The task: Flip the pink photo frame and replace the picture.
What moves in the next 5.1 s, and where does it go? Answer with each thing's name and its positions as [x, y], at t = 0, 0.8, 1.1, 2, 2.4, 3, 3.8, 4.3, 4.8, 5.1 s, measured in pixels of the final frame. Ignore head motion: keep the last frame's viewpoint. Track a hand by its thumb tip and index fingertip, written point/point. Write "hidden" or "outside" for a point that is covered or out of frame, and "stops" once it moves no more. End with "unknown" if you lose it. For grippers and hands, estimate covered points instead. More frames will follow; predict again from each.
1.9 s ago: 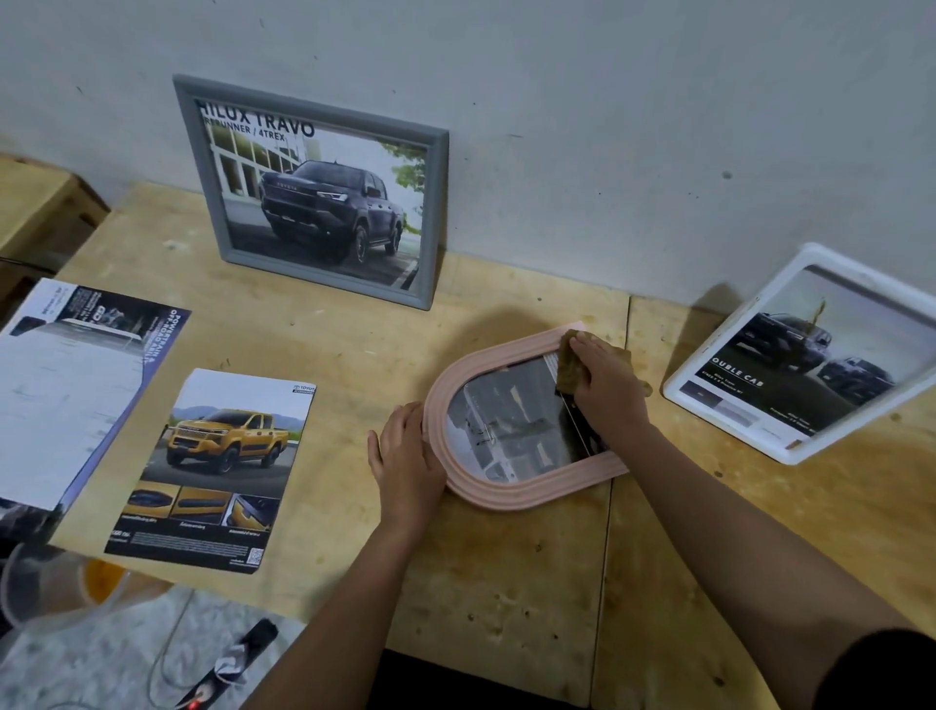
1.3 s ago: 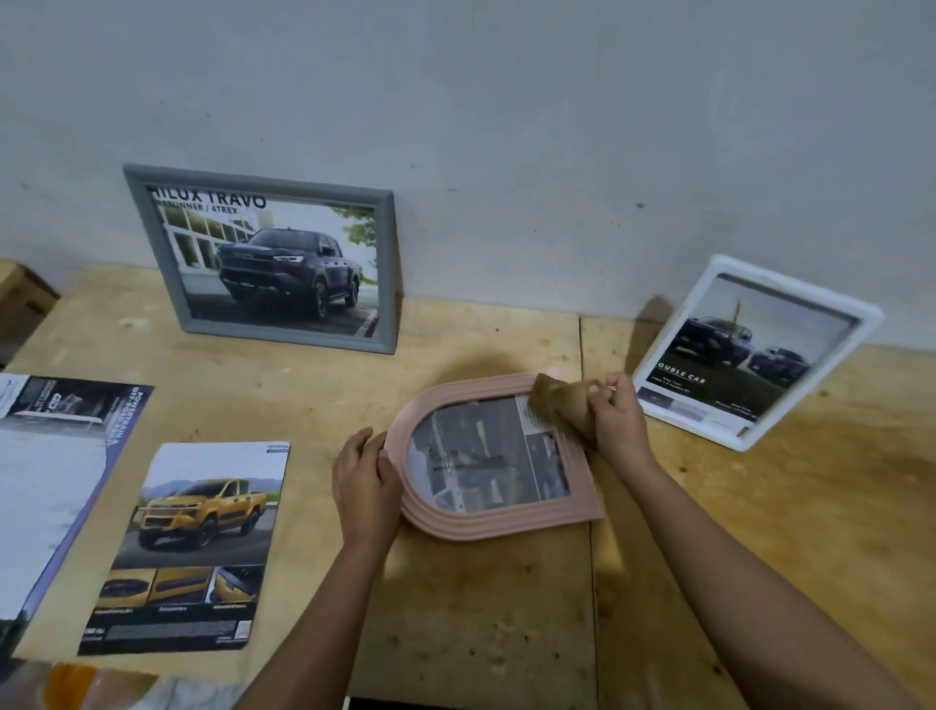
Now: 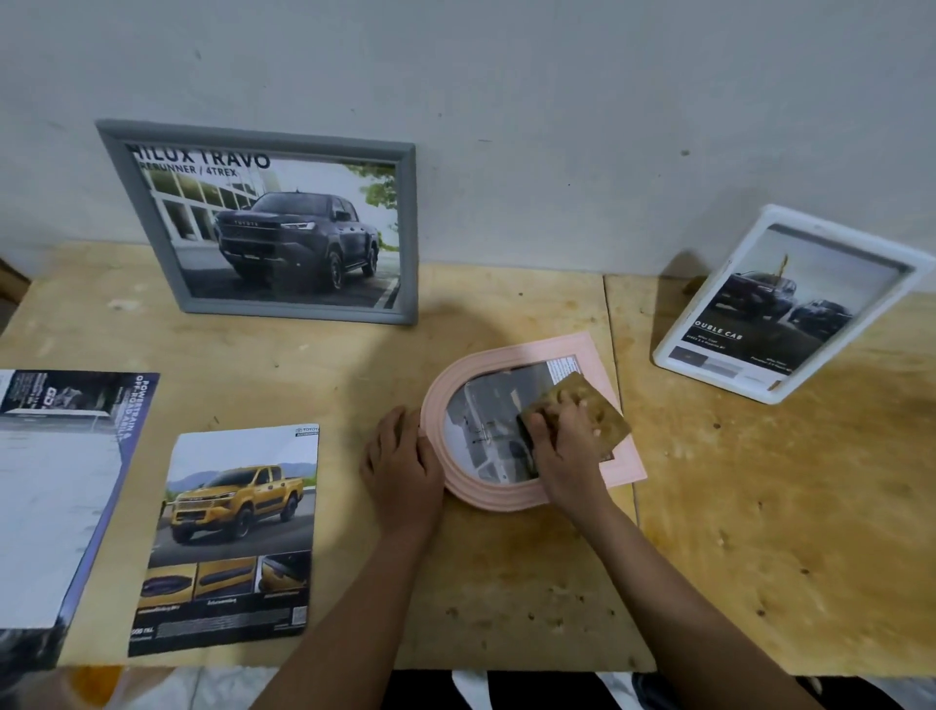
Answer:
brown wiping cloth: [579, 417] [538, 414] [526, 414] [488, 410] [482, 421] [514, 439] [510, 426] [572, 403] [574, 473] [519, 489]
right hand: [531, 411]/[534, 428] [493, 423]/[533, 380] [480, 428]/[514, 378] [470, 451]/[450, 406] [484, 456]/[449, 439] [528, 455]/[506, 479] [522, 420]/[500, 428] [582, 359]/[586, 387] [567, 507]/[575, 482] [509, 527]/[512, 512]

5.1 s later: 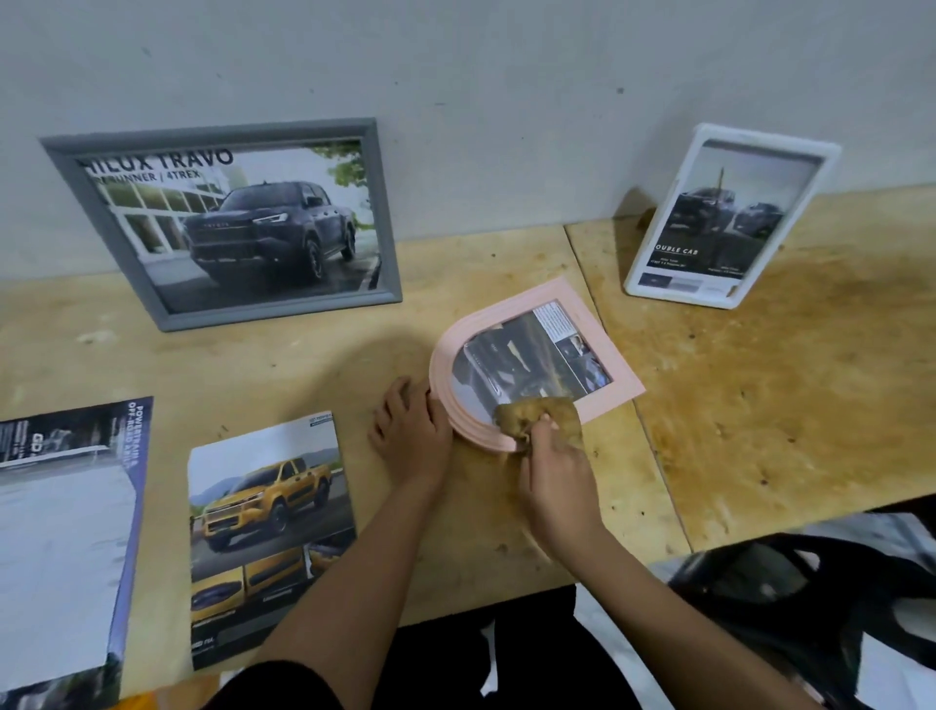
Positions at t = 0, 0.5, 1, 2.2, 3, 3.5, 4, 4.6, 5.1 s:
pink arched photo frame: [529, 366] [531, 370] [532, 368] [525, 370] [534, 368] [534, 372] [536, 372] [543, 367] [546, 320]
brown wiping cloth: [538, 420] [538, 447] [516, 418] [562, 304] [486, 357] [600, 313] [693, 359] [687, 373] [687, 373]
left hand: [429, 400]/[424, 389] [429, 399]/[424, 390] [431, 398]/[422, 388] [433, 396]/[421, 378] [431, 396]/[421, 376] [430, 394]/[420, 371] [440, 419]/[421, 399] [469, 430]/[436, 413] [449, 329]/[460, 320]
right hand: [537, 456]/[536, 443] [568, 434]/[559, 425] [527, 441]/[512, 426] [572, 312]/[565, 309] [502, 339]/[485, 336] [633, 292]/[619, 289] [666, 391]/[670, 356] [620, 395]/[625, 371] [596, 364]/[615, 329]

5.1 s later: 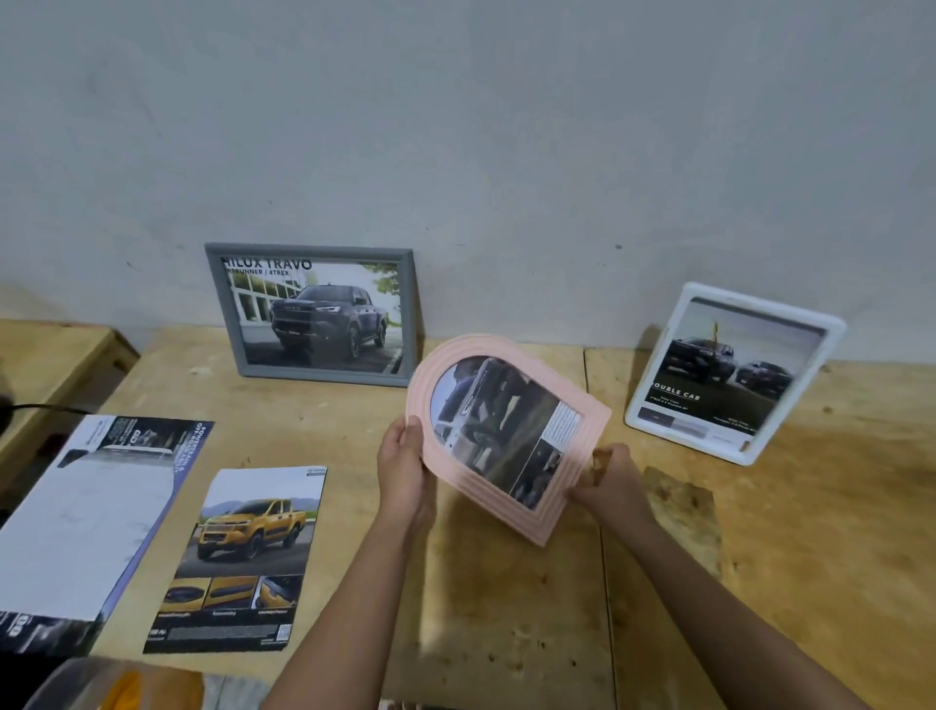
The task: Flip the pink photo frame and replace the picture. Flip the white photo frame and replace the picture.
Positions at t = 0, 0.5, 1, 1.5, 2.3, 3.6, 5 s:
pink arched photo frame: [503, 432] [518, 355] [518, 324] [514, 314] stops
white photo frame: [731, 373] [731, 373] [731, 373] [731, 373] [731, 373] [623, 402] [480, 563]
brown backing board with stand: hidden hidden hidden hidden hidden [639, 398] [477, 562]
left hand: [418, 421]/[430, 415] [470, 290]/[480, 288] [475, 257]/[475, 248] [466, 257]/[466, 245] [678, 268]/[677, 276] [575, 290]/[590, 289] [406, 481]/[423, 485]
right hand: [561, 486]/[591, 456] [586, 409]/[583, 399] [588, 378]/[579, 374] [580, 367]/[576, 364] [771, 466]/[784, 444] [677, 488]/[667, 472] [534, 673]/[510, 630]

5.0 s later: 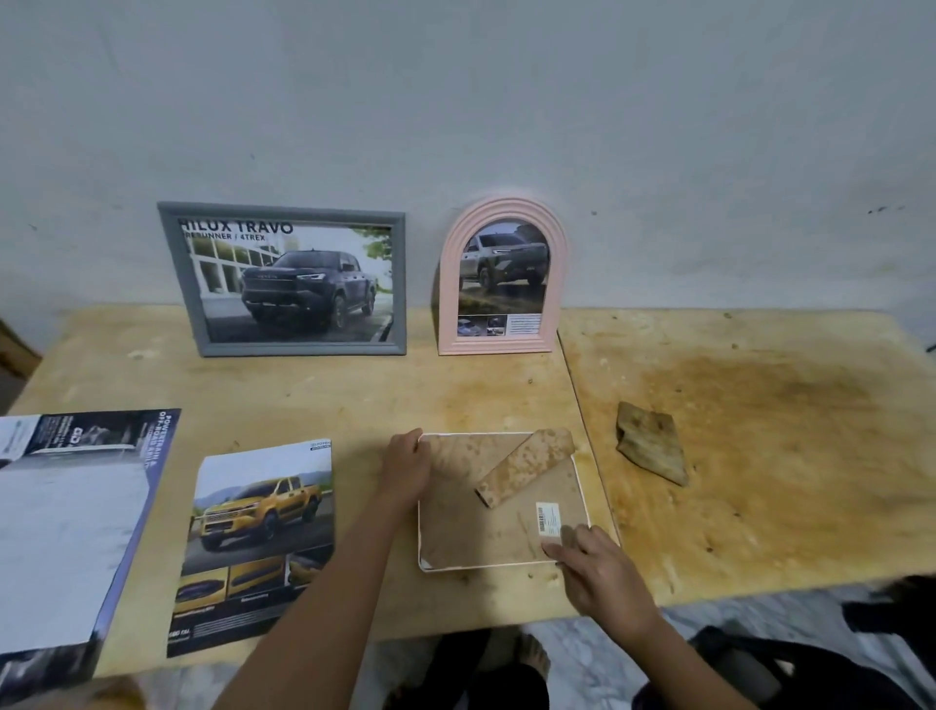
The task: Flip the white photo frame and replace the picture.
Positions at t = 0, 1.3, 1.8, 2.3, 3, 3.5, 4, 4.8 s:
white photo frame: [503, 501] [520, 511] [520, 510] [524, 508] [524, 515] [533, 535] [520, 512] [525, 506]
brown backing board with stand: [503, 499] [528, 508] [532, 506] [537, 507] [539, 512] [531, 477] [599, 434] [781, 479]
left hand: [422, 439]/[436, 442] [500, 560]/[424, 495] [502, 563]/[426, 497] [504, 567]/[427, 499] [511, 569]/[428, 500] [507, 570]/[430, 504] [516, 573]/[432, 499] [506, 575]/[429, 502]
right hand: [566, 579]/[546, 547] [458, 464]/[435, 436] [471, 496]/[443, 441] [462, 482]/[449, 439] [449, 463]/[450, 452] [444, 429]/[443, 421] [648, 369]/[639, 366] [749, 505]/[743, 504]

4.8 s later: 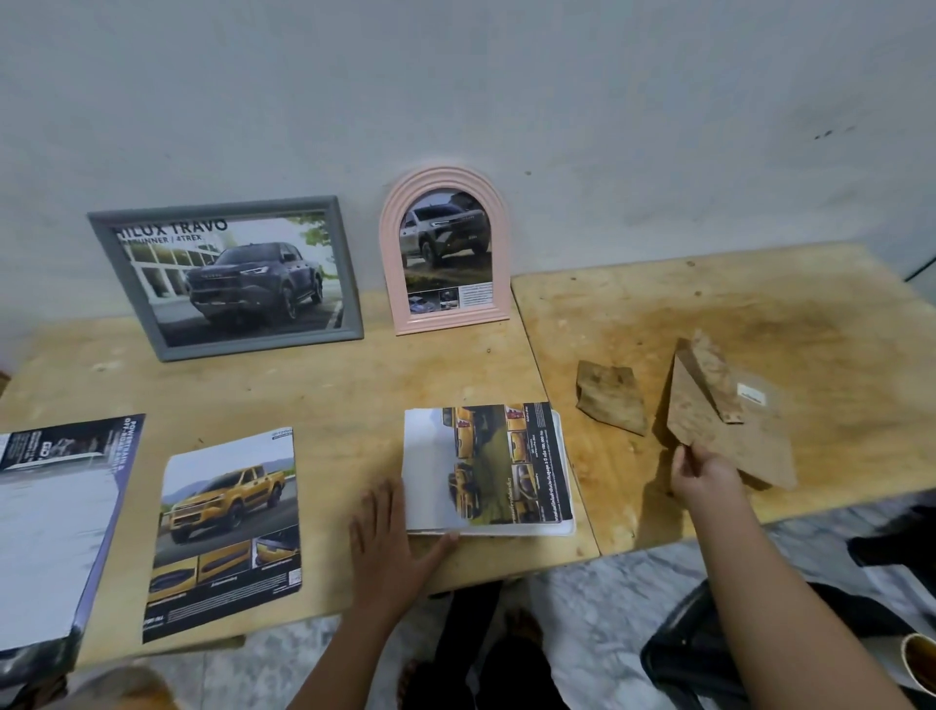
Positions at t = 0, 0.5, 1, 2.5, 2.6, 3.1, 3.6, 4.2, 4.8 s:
white photo frame: [490, 471] [489, 471] [492, 466] [493, 450] stops
double-sided print, two dark trucks / two yellow trucks: [484, 467] [469, 465] [470, 462] [181, 473] [114, 482] outside outside [9, 573] [9, 573]
yellow pickup print with safety page on reverse: [225, 530] [225, 530] [225, 530] [225, 530] [225, 530] [225, 530] [225, 530] [215, 529] [262, 393]
left hand: [454, 535]/[387, 476] [450, 533]/[388, 474] [454, 525]/[391, 472] [161, 540]/[126, 516] [85, 555]/[59, 536] outside [16, 553]/outside [214, 555]/[170, 512] [138, 386]/[246, 368]
right hand: [704, 446]/[701, 446] [541, 450]/[554, 435] [518, 453]/[551, 423] [291, 486]/[291, 482] [238, 506]/[240, 504] [62, 595]/[70, 565] [185, 489]/[182, 486] [257, 531]/[256, 528] [336, 464]/[278, 433]

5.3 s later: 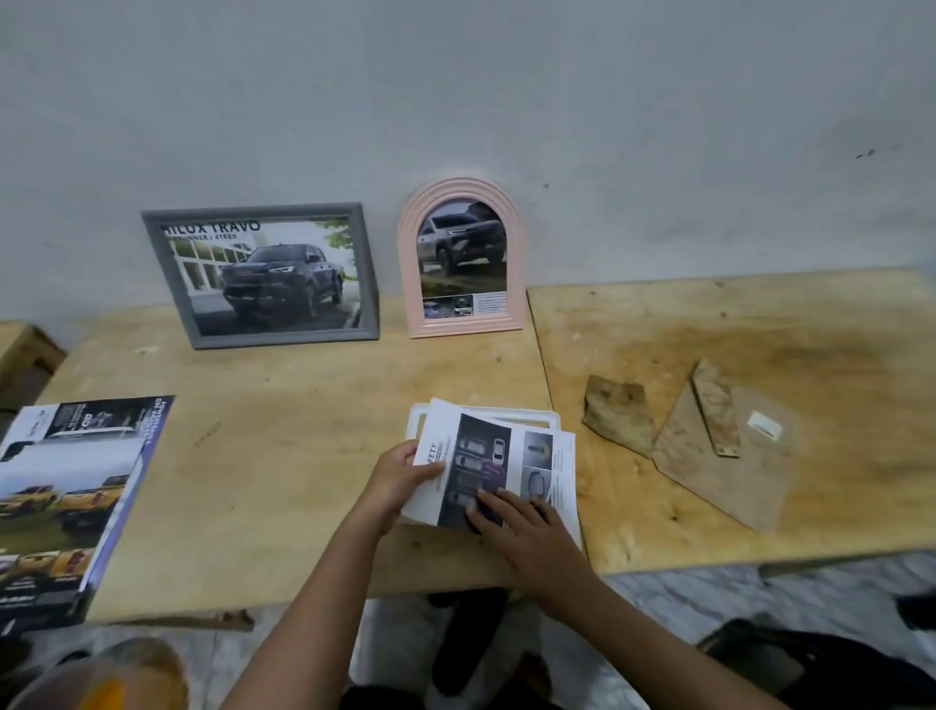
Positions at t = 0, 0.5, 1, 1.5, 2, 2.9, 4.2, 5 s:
brown backing board with stand: [727, 447] [727, 447] [727, 447] [727, 447] [727, 447] [720, 440] [776, 404] [493, 452]
left hand: [443, 463]/[442, 450] [434, 488]/[409, 439] [477, 501]/[460, 458] [484, 508]/[460, 460] [496, 504]/[457, 468] [659, 438]/[649, 408] [743, 438]/[725, 411] [428, 479]/[433, 481]
right hand: [498, 589]/[473, 522] [490, 522]/[463, 488] [513, 499]/[507, 469] [529, 502]/[523, 478] [540, 500]/[540, 467] [740, 466]/[753, 443] [778, 464]/[800, 464] [566, 474]/[575, 460]

